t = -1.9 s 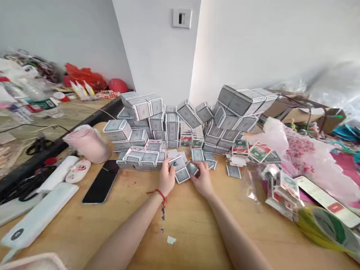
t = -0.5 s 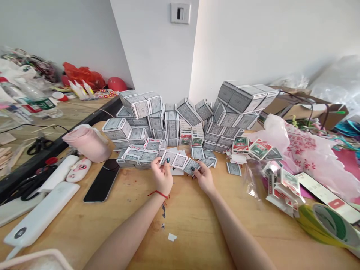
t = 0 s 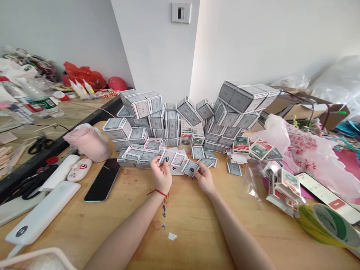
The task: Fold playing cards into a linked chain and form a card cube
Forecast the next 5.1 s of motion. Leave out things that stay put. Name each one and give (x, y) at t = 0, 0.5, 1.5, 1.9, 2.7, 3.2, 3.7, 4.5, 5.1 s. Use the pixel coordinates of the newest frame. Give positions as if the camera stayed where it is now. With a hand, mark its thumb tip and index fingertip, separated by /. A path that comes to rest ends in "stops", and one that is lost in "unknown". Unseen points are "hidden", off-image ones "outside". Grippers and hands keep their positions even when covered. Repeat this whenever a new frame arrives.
linked chain of folded playing cards: (173, 158) (174, 159) (177, 160) (178, 161) (180, 168) (179, 168) (180, 169) (183, 170) (184, 170)
left hand: (167, 160)/(161, 158) (169, 162)/(163, 157) (172, 163)/(167, 157) (174, 163)/(169, 156) (175, 164)/(176, 160) (174, 163)/(174, 160) (174, 164)/(174, 160) (179, 164)/(179, 163) (182, 166)/(181, 163)

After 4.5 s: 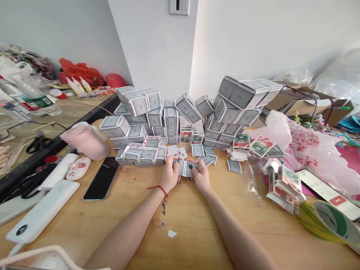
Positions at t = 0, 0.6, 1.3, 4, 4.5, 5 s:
linked chain of folded playing cards: (182, 168) (184, 168) (184, 167) hidden (186, 170) (186, 162)
ace playing card: hidden hidden hidden (186, 173) (203, 155) (212, 149)
left hand: (179, 162)/(179, 160) (182, 164)/(180, 161) (184, 168)/(180, 160) unknown
right hand: (190, 166)/(192, 164) (192, 166)/(193, 164) (192, 165)/(194, 160) (187, 169)/(189, 167) (208, 159)/(210, 158) (217, 159)/(215, 158)

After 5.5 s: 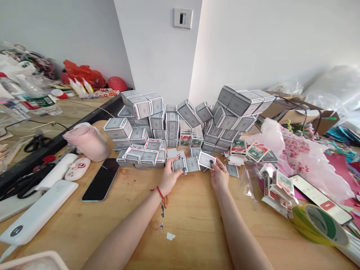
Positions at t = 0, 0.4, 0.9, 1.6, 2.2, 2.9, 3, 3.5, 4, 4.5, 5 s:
ace playing card: (206, 160) (206, 163) (205, 162) (203, 166) (202, 169) (202, 168) (201, 169) (200, 168) (200, 169) (196, 164) hidden
right hand: (212, 163)/(216, 158) (212, 163)/(216, 158) (208, 163)/(212, 158) (206, 166)/(208, 167) (203, 167)/(207, 171) (203, 167)/(205, 169) (202, 167)/(204, 170) (200, 166)/(203, 171) (202, 164)/(201, 169) (192, 171)/(198, 160) (197, 169)/(192, 172)

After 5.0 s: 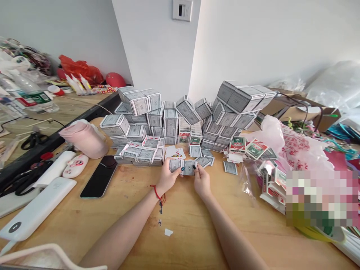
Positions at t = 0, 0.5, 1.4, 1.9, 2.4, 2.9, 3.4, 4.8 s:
linked chain of folded playing cards: (182, 166) (183, 166) (173, 168) (173, 167) (172, 167) (173, 167) (174, 167) (175, 170)
folded grey-backed playing card: hidden (202, 162) (204, 161) (193, 162) (188, 167) (189, 170) (185, 172) (183, 174)
left hand: (183, 168)/(178, 161) (183, 166)/(178, 160) (174, 161)/(174, 151) (172, 158)/(174, 150) (171, 157)/(177, 153) (171, 158)/(176, 153) (172, 158)/(175, 153) (176, 160)/(176, 154)
right hand: (195, 167)/(191, 169) (198, 168)/(195, 174) (201, 164)/(210, 157) (197, 165)/(196, 161) (191, 170)/(190, 165) (188, 173)/(187, 170) (184, 177)/(184, 174) (177, 178)/(180, 176)

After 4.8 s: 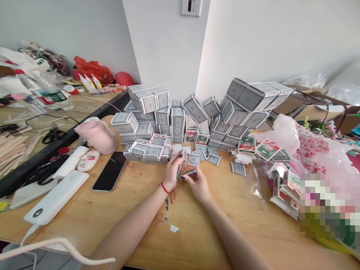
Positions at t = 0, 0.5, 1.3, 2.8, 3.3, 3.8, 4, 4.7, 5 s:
linked chain of folded playing cards: (182, 168) (180, 168) (178, 174) (180, 163) stops
folded grey-backed playing card: (189, 173) (186, 174) (185, 186) hidden hidden hidden hidden hidden hidden
face playing card: hidden hidden hidden (185, 166) (184, 165) (188, 165) (187, 166) (185, 164) (189, 173)
right hand: (183, 176)/(187, 174) (184, 176)/(183, 177) (182, 187)/(177, 180) (192, 170)/(189, 165) (181, 168)/(183, 156) (185, 170)/(190, 163) (186, 170)/(190, 161) (197, 168)/(191, 164) (184, 180)/(188, 167)

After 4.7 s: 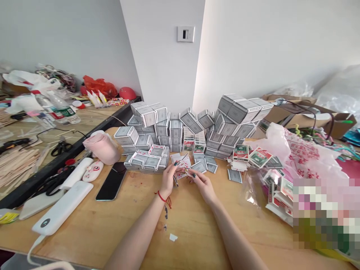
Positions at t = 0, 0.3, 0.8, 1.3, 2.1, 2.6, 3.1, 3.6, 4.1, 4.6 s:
linked chain of folded playing cards: (176, 170) (177, 172) (176, 171) (176, 171) (180, 171) (177, 174) (177, 175) stops
face playing card: (183, 173) (187, 181) (185, 186) (185, 186) (185, 184) (187, 184) (188, 185) stops
right hand: (194, 177)/(189, 173) (183, 188)/(187, 176) (192, 191)/(188, 190) (191, 192)/(186, 189) (192, 190)/(185, 184) (192, 186)/(188, 184) (193, 185)/(186, 185) (192, 188)/(184, 184) stops

